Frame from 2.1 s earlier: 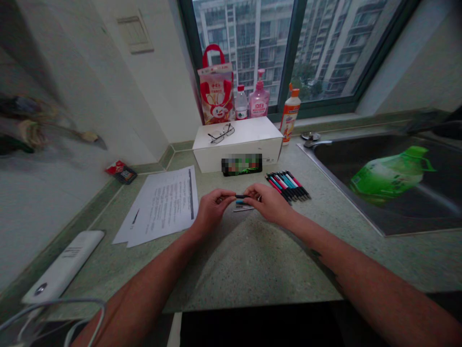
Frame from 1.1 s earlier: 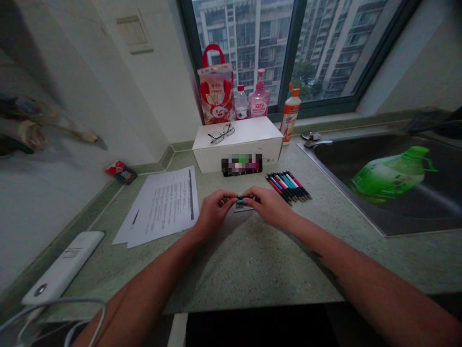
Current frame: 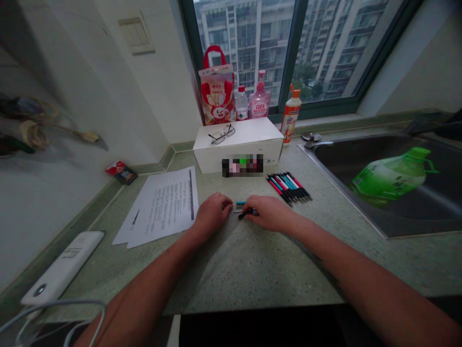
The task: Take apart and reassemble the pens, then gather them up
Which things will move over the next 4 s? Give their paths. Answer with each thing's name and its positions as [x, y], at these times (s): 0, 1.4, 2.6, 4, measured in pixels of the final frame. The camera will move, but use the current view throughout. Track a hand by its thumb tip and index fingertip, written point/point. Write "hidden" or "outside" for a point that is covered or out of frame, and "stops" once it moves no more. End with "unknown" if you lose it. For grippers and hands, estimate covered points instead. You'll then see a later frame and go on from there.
black pen grip section: [246, 213] [242, 200] [245, 200] [248, 218]
left hand: [230, 206]/[231, 206] [237, 200]/[237, 199] [237, 200]/[237, 199] [233, 208]/[233, 209]
right hand: [247, 215]/[243, 213] [244, 201]/[243, 200] [245, 203]/[244, 199] [255, 206]/[255, 209]

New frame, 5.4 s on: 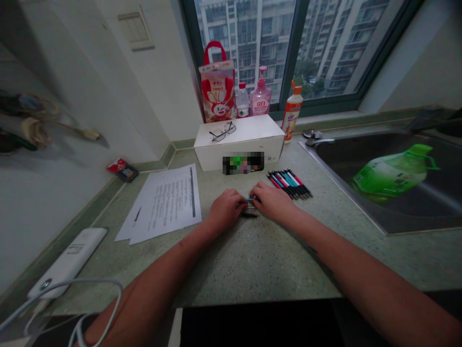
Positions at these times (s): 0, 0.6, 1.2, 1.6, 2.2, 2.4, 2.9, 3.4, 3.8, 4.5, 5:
black pen grip section: [249, 215] [249, 215] [249, 215] [249, 215] [249, 215] [249, 215] [249, 215] [249, 215] [249, 215] [223, 186] [225, 187]
blue pen barrel: [252, 200] [251, 197] [248, 197] [254, 189] [254, 186] [251, 192] [253, 189] [245, 194] [252, 188] stops
thin white pen refill: [250, 207] [250, 207] [250, 207] [248, 207] [237, 189] [240, 194] [238, 189] [239, 195] [240, 185] stops
left hand: [244, 205]/[245, 205] [233, 196]/[235, 198] [238, 197]/[238, 195] [239, 208]/[239, 208] [226, 191]/[227, 194] [229, 192]/[230, 196] [225, 190]/[226, 194] [236, 198]/[236, 197] [250, 221]/[250, 217] [222, 188]/[223, 187] [222, 188]/[224, 187]
right hand: [252, 200]/[252, 199] [254, 199]/[254, 197] [250, 200]/[245, 197] [254, 193]/[251, 188] [258, 188]/[253, 187] [255, 192]/[249, 192] [257, 190]/[250, 189] [256, 199]/[239, 192] [260, 195]/[246, 186] stops

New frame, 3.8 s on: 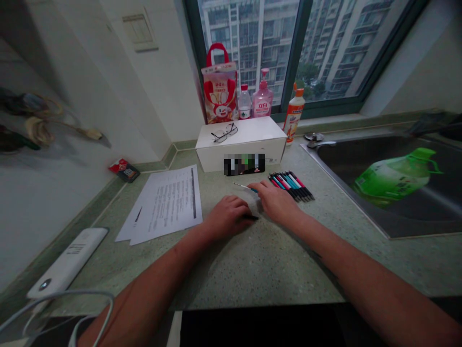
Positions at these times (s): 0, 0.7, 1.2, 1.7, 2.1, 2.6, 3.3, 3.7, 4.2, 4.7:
black pen grip section: [250, 217] [225, 187] [226, 188] [233, 196] [233, 199] [234, 199] [233, 201] [233, 199] stops
blue pen barrel: [254, 190] [255, 190] [254, 190] [250, 195] [247, 199] [247, 202] [247, 204] [247, 202] [247, 198] [245, 194]
thin white pen refill: [242, 186] [242, 188] [243, 188] [245, 197] hidden hidden hidden hidden hidden hidden
left hand: [251, 223]/[252, 218] [223, 189]/[224, 188] [224, 189]/[225, 188] [233, 196]/[235, 196] [235, 197]/[237, 199] [237, 200]/[237, 198] [237, 203]/[238, 199] [237, 205]/[239, 190] [239, 203]/[239, 200] [238, 200]/[237, 196]
right hand: [261, 196]/[247, 187] [263, 196]/[247, 188] [263, 197]/[247, 189] [260, 200]/[244, 195] [257, 203]/[240, 196] [255, 205]/[238, 198] [253, 204]/[239, 198] [252, 203]/[239, 198] [250, 200]/[242, 190] [249, 193]/[246, 185]

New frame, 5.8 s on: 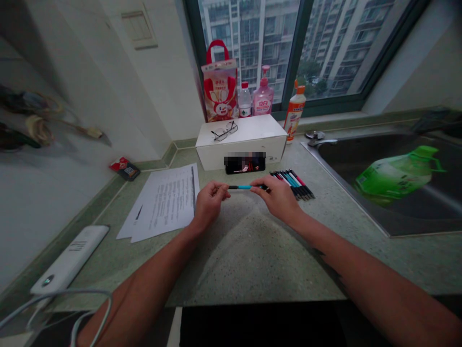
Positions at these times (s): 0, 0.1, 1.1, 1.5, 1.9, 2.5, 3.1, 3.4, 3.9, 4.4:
black pen grip section: [231, 187] [231, 189] [223, 192] [228, 196] [229, 197] [229, 196] [228, 191] stops
blue pen barrel: [247, 187] [246, 188] [249, 191] [246, 193] stops
left hand: [228, 185]/[226, 190] [227, 184]/[226, 194] [233, 193]/[232, 192] [237, 196]/[237, 197] [238, 198]/[238, 196] [239, 199]/[238, 195] [239, 196]/[236, 193] [238, 195]/[232, 193] [239, 195]/[235, 194] [239, 196]/[236, 193]
right hand: [252, 188]/[251, 187] [251, 189]/[250, 187] [254, 190]/[249, 190] [250, 193]/[246, 193] [250, 194]/[246, 194] [250, 195]/[249, 190] [244, 203]/[243, 200] stops

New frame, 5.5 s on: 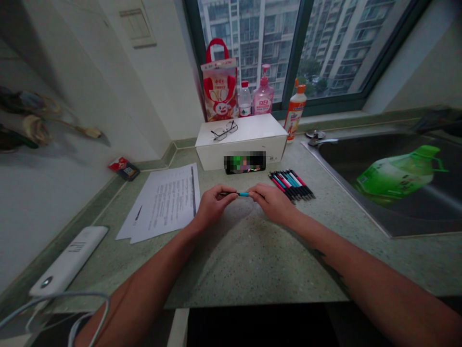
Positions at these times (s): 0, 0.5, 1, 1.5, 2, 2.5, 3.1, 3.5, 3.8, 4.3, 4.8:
black pen grip section: [230, 194] [231, 194] [231, 194] [230, 194] [230, 194] [239, 194] [244, 201] [244, 201] [248, 200] hidden hidden
blue pen barrel: [245, 194] [246, 194] [246, 194] [245, 194] [246, 194] [253, 188] [255, 190] [255, 190] [259, 186] [300, 166] hidden
bunch of colored pens: [292, 185] [292, 185] [292, 185] [292, 185] [292, 185] [292, 185] [292, 185] [292, 185] [292, 185] [292, 185] [283, 181]
left hand: [237, 195]/[234, 195] [237, 194]/[234, 192] [237, 195]/[235, 193] [236, 194]/[233, 193] [235, 195]/[233, 194] [239, 198]/[236, 195] [246, 206]/[242, 203] [245, 206]/[241, 202] [246, 205]/[243, 201] stops
right hand: [250, 194]/[247, 198] [249, 193]/[247, 197] [249, 193]/[248, 197] [249, 194]/[247, 197] [250, 193]/[248, 196] [255, 182]/[260, 172] [258, 178]/[257, 165] [257, 179]/[262, 162] [250, 183]/[248, 177] [297, 172]/[302, 174] [274, 186]/[289, 173]

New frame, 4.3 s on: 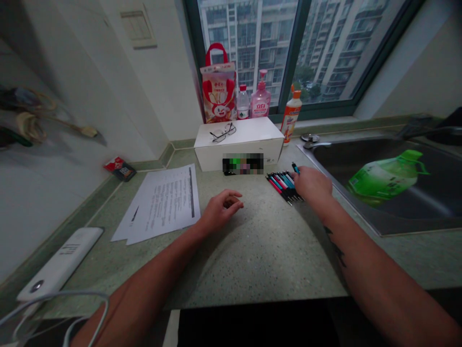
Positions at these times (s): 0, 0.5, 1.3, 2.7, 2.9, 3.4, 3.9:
bunch of colored pens: [286, 187] [280, 181] [283, 174] [252, 183] [247, 188] [233, 185] [233, 184]
left hand: [241, 204]/[241, 198] [243, 206]/[243, 201] [239, 206]/[240, 201] [257, 210]/[245, 197] [249, 206]/[243, 198] [234, 199]/[229, 199] [236, 204]/[230, 203]
right hand: [292, 173]/[297, 175] [270, 187]/[285, 175] [290, 191]/[291, 187] unknown

